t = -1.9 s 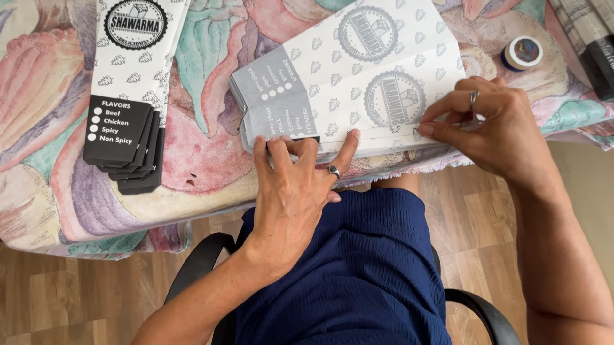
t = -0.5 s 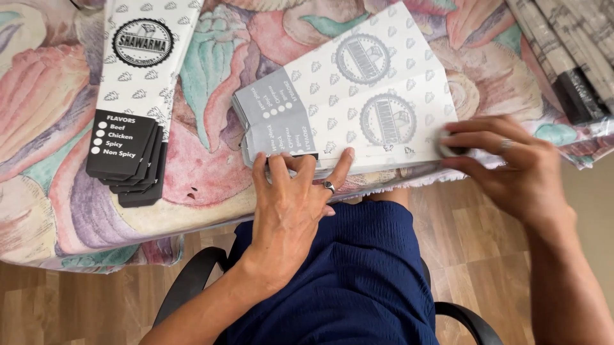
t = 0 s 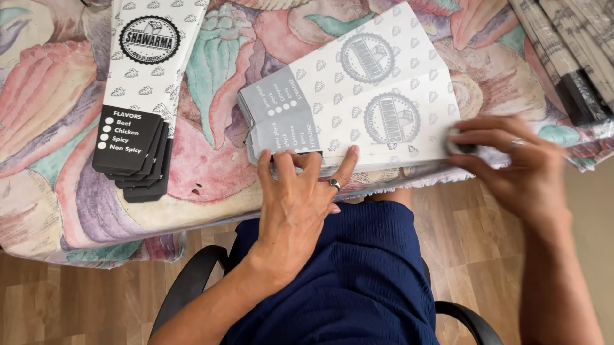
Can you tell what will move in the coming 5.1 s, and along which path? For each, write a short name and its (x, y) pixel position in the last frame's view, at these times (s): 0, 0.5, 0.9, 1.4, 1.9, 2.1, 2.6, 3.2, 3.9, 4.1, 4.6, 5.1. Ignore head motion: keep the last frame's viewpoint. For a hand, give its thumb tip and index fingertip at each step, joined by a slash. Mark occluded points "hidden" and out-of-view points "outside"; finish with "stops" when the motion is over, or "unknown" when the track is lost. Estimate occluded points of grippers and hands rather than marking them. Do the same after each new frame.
small blue jar with white lid: (460, 143) (418, 147) (346, 151) (307, 148) (249, 150) (223, 151) hidden hidden (212, 151) stops
left hand: (339, 209)/(360, 147) (340, 212)/(356, 146) (346, 207)/(331, 137) (359, 203)/(323, 143) (314, 161)/(311, 145) (233, 161)/(228, 149) (321, 162)/(316, 153) (326, 165)/(335, 145) (276, 156)/(275, 153) (265, 152)/(265, 168) (262, 149)/(263, 179) (313, 173)/(310, 175)
right hand: (448, 158)/(456, 138) (410, 163)/(412, 146) (343, 181)/(342, 133) (327, 176)/(336, 135) (362, 164)/(359, 150) (359, 166)/(357, 151) (361, 164)/(358, 150) (357, 164)/(354, 151) (361, 157)/(356, 151) (361, 157)/(355, 151) (352, 153)/(357, 151) (350, 142)/(365, 153)

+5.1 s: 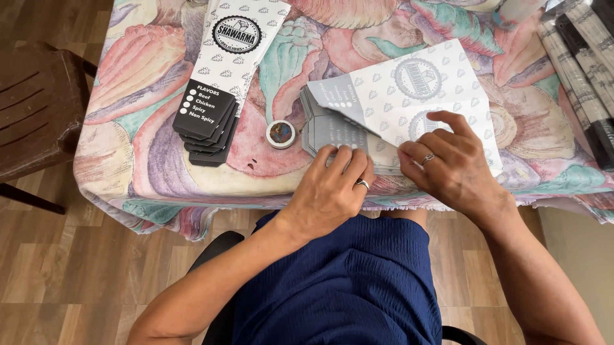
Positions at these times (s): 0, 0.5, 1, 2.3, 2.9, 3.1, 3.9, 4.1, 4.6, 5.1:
printed shawarma paper wrapper: (405, 103) (413, 74) (405, 109) (409, 111) (414, 115) (416, 116) (415, 116) (415, 115) (413, 117) (412, 119)
left hand: (365, 161)/(362, 164) (375, 157)/(366, 143) (393, 161)/(367, 121) (341, 113)/(336, 119) (330, 110)/(332, 121) (325, 108)/(334, 118) (352, 109)/(343, 125) (349, 110)/(353, 122) (356, 120)/(374, 121) (422, 192)/(417, 126)
right hand: (398, 143)/(410, 155) (403, 108)/(407, 123) (406, 49)/(410, 52) (396, 133)/(399, 137) (457, 158)/(459, 161) (463, 162)/(466, 165) (465, 160)/(465, 161) (464, 160)/(466, 160) (478, 158)/(467, 159) (492, 173)/(450, 162)

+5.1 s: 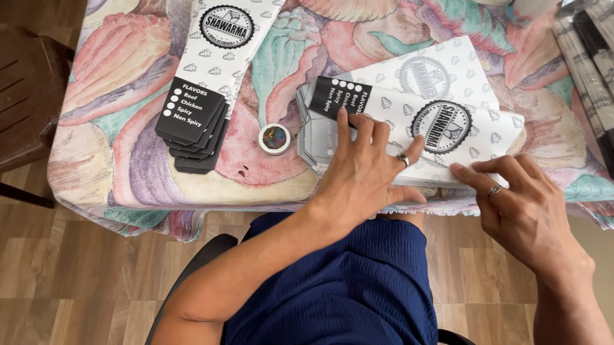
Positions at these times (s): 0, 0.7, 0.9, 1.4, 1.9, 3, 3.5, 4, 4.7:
small blue jar with white lid: (274, 139) (276, 120) (380, 96) (314, 81) (463, 101) (547, 128) (547, 128) (547, 128) (452, 95)
printed shawarma paper wrapper: (416, 123) (413, 119) (402, 119) (421, 126) (406, 120) (420, 124) (422, 124) (421, 125) (413, 121)
left hand: (425, 202)/(422, 132) (400, 206)/(387, 168) (405, 213)/(417, 134) (405, 213)/(415, 138) (403, 212)/(417, 137) (403, 216)/(424, 138) (399, 211)/(427, 139) (400, 208)/(422, 139) (404, 210)/(420, 140)
right hand: (499, 183)/(455, 171) (275, 136)/(268, 125) (385, 104)/(371, 92) (319, 91)/(305, 80) (463, 123)/(455, 101) (473, 174)/(480, 172) (474, 178)/(479, 178) (510, 143)/(516, 141) (439, 118)/(441, 105)

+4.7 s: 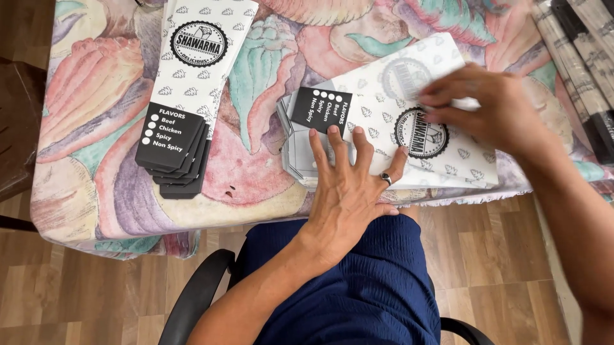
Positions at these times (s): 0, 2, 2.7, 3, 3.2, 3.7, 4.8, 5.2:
small blue jar with white lid: (432, 101) hidden (533, 126) stops
printed shawarma paper wrapper: (395, 129) (189, 67) (194, 77) (187, 84) stops
printed shawarma paper wrapper: (393, 81) (393, 81) (393, 81) (393, 81) (393, 81) (393, 117) stops
left hand: (397, 213)/(405, 145) (147, 67)/(153, 33) (213, 108)/(174, 98) (241, 104)/(189, 60) (296, 137)/(281, 102) (327, 176)/(316, 165) (309, 185)/(296, 124) (307, 183)/(296, 128)

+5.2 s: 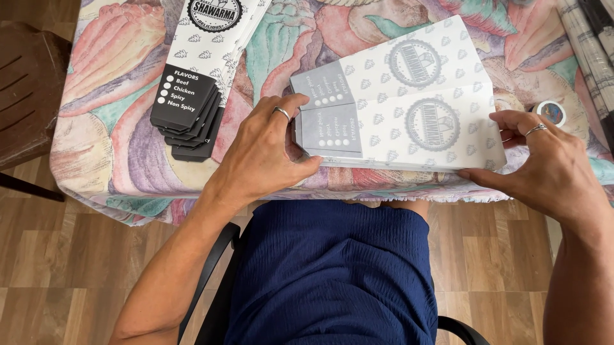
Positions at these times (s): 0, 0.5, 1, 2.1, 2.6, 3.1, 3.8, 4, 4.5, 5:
left hand: (313, 156)/(305, 99) (319, 155)/(306, 120) (321, 158)/(305, 122) (321, 157)/(307, 129) (325, 159)/(307, 125) stops
right hand: (471, 179)/(497, 119) (476, 172)/(500, 132) (462, 171)/(495, 125) (370, 155)/(368, 150) (369, 150)/(370, 148) (369, 150)/(370, 148) (365, 154)/(370, 149) stops

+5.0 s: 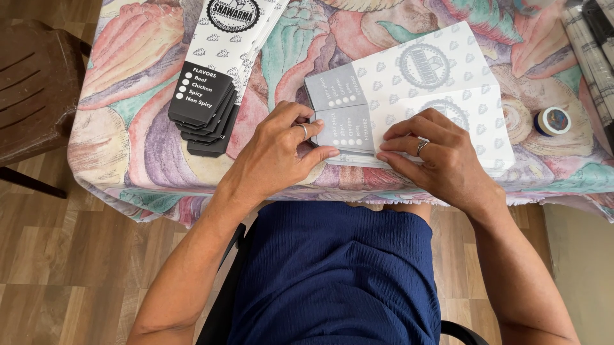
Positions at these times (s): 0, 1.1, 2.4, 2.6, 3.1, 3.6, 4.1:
left hand: (336, 154)/(324, 122) (335, 148)/(324, 121) (335, 153)/(324, 122) (334, 152)/(322, 122) (337, 144)/(321, 122) (342, 151)/(329, 118) (322, 137)/(328, 145)

